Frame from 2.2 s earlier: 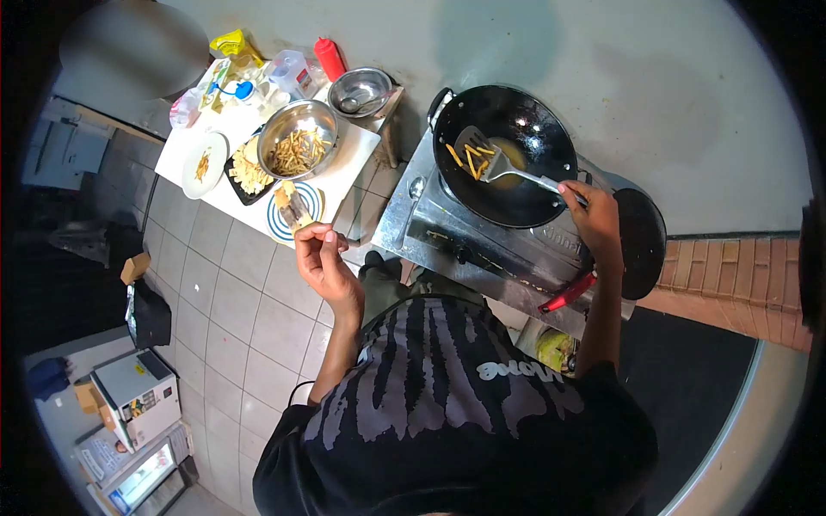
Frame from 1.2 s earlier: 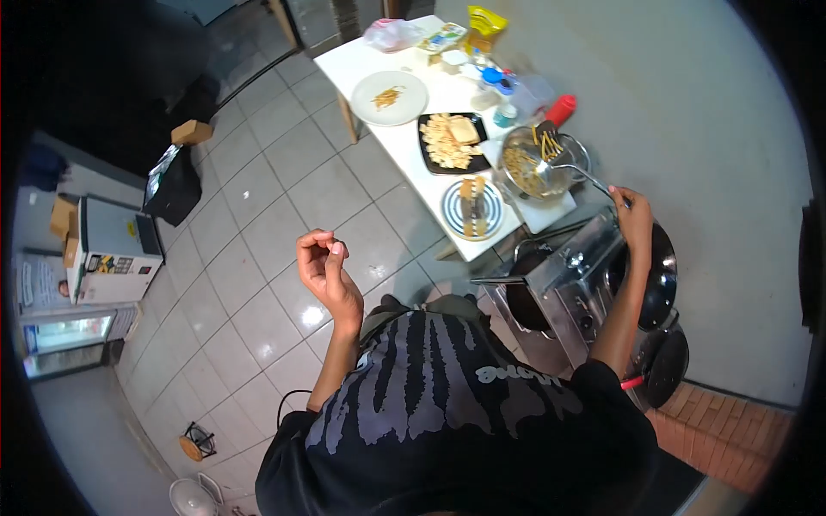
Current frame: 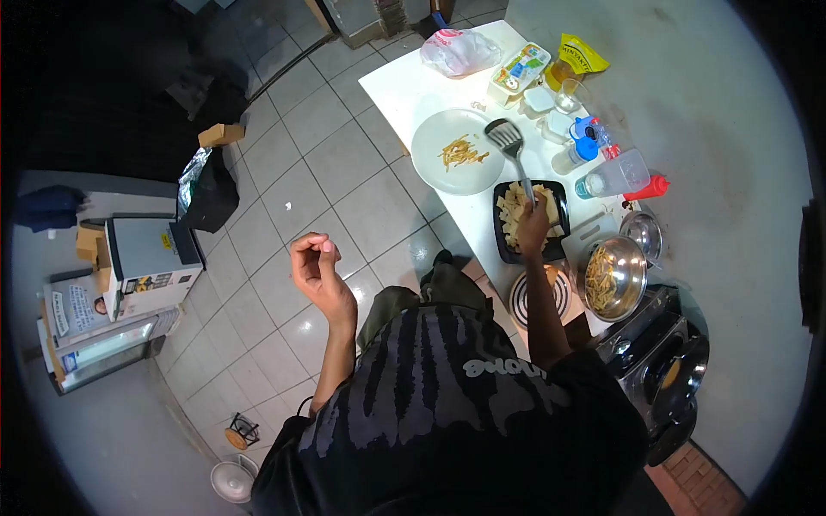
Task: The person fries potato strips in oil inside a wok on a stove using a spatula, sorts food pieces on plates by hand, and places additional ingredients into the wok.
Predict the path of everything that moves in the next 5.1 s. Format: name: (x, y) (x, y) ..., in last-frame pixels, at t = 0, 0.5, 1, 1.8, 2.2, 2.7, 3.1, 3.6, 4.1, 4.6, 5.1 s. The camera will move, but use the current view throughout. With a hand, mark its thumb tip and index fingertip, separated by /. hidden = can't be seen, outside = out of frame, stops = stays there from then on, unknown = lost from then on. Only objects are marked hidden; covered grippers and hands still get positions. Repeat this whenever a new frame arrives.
slotted metal spatula: (519, 161) (692, 312) (651, 429) (645, 443) (643, 419) (644, 427) stops
small bunch of raw potato strips: hidden hidden hidden hidden hidden hidden hidden hidden (592, 282) (621, 291) (691, 380)
left hand: (326, 238)/(324, 237) (359, 290)/(357, 285) (505, 369)/(504, 363) (644, 412)/(643, 408) (643, 432)/(650, 419) (636, 387)/(639, 381) (594, 292)/(581, 260) (586, 285)/(581, 257) (589, 278)/(582, 251) (589, 274)/(577, 247) (610, 305)/(599, 281)
right hand: (529, 196)/(534, 190) (654, 348)/(653, 329) (633, 439)/(633, 430) (625, 457)/(627, 453) (624, 434)/(627, 430) (644, 426)/(653, 430) (611, 304)/(614, 296) (588, 289)/(592, 282) (594, 287)/(596, 283) (633, 298)/(629, 291) (694, 382)/(695, 376)

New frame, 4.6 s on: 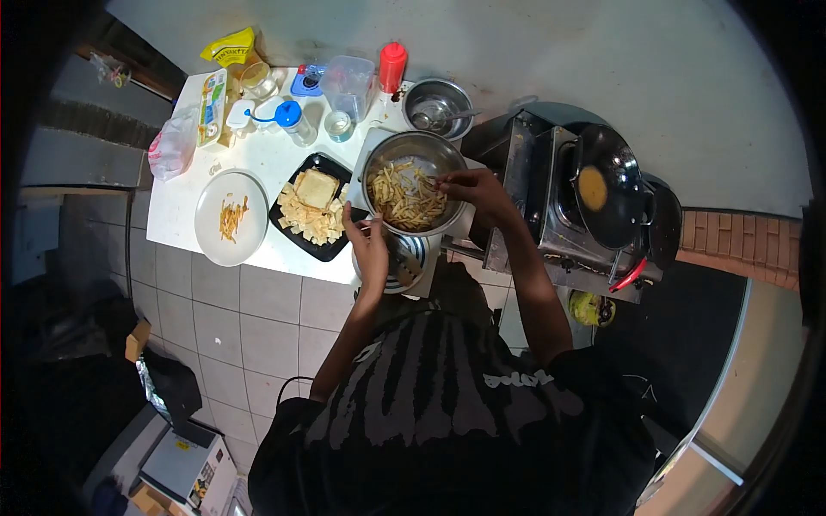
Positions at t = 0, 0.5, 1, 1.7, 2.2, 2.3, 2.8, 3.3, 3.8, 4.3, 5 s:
small bunch of raw potato strips: (436, 186) (620, 180) (592, 190) (592, 190) (592, 190) (592, 190) (592, 190) (592, 190) hidden hidden hidden
small bunch of raw potato strips: hidden hidden hidden hidden (417, 187) (420, 188) (600, 159) (593, 190) stops
left hand: (377, 213)/(350, 200) (404, 231)/(366, 226) (447, 244)/(408, 242) (406, 230)/(375, 230) (401, 229)/(375, 226) (398, 230)/(371, 228) (407, 239)/(374, 238) (467, 248)/(427, 246) (571, 279)/(580, 252) (543, 321)/(535, 279) (546, 344)/(536, 366)
right hand: (444, 186)/(439, 180) (624, 181)/(620, 174) (630, 181)/(628, 174) (433, 193)/(426, 187) (429, 195)/(427, 192) (429, 194)/(427, 189) (619, 177)/(616, 168) (648, 193)/(648, 186) (550, 347)/(555, 283) (548, 384)/(542, 336) (499, 394)/(527, 340)

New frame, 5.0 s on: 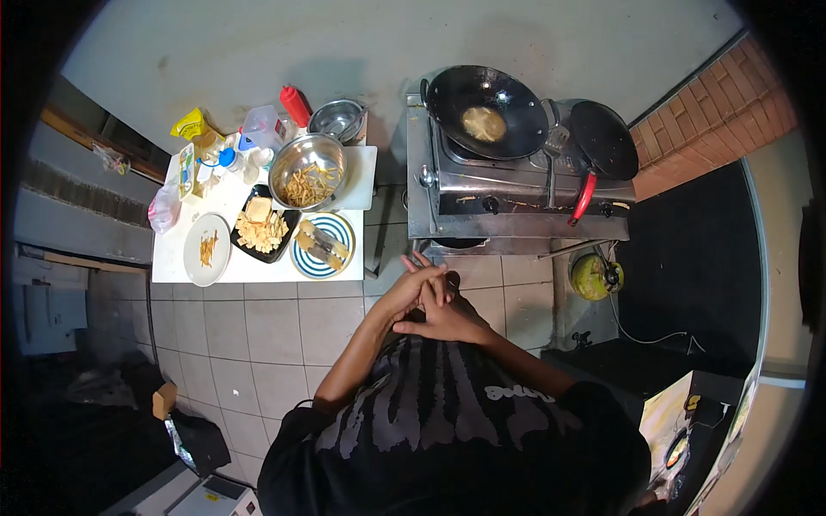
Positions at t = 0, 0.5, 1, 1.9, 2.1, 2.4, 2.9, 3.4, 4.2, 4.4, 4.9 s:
slotted metal spatula: (551, 165) (551, 165) (551, 165) (551, 165) (551, 165) (551, 165) (545, 169) (589, 141) (530, 97) (526, 117) (520, 125)
left hand: (439, 261)/(439, 291) (450, 232)/(444, 260) (524, 156)/(473, 122) (469, 122)/(407, 114) (460, 136)/(400, 132) (479, 130)/(419, 122) (502, 116)/(448, 101) (469, 113)/(428, 101) (410, 135)/(391, 125) (402, 134)/(386, 124) (404, 130)/(393, 121)
right hand: (398, 329)/(410, 259) (414, 299)/(422, 221) (516, 214)/(511, 155) (613, 95)/(618, 89) (602, 115)/(605, 111) (557, 184)/(564, 179) (546, 190)/(549, 192) (606, 173)/(608, 158) (556, 91)/(556, 91) (551, 109)/(554, 108) (550, 116)/(553, 116)

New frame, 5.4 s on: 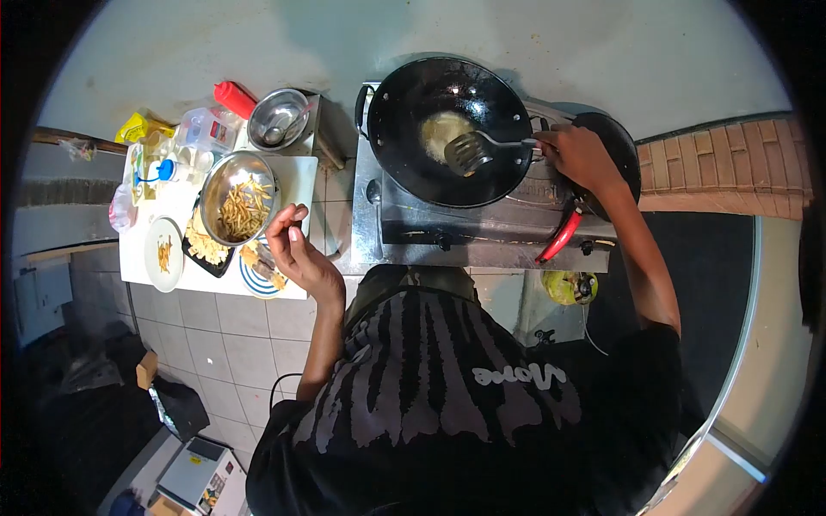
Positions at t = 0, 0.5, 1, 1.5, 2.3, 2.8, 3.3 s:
slotted metal spatula: (499, 144) (491, 157) (482, 169) (476, 145) (154, 260) (142, 263) (143, 274)
single browned potato strip: (467, 173) (451, 184) (433, 190) (401, 177) (141, 295) (136, 276) (136, 276)
left hand: (289, 225)/(285, 206) (281, 228)/(280, 210) (274, 234)/(272, 217) (287, 263)/(282, 247) (194, 331)/(188, 321) (183, 315)/(180, 306) (218, 320)/(226, 312)
right hand: (541, 141)/(539, 136) (535, 144)/(535, 142) (523, 151)/(533, 153) (534, 123)/(566, 134) (160, 238)/(174, 224) (166, 257)/(160, 251) (173, 270)/(177, 272)

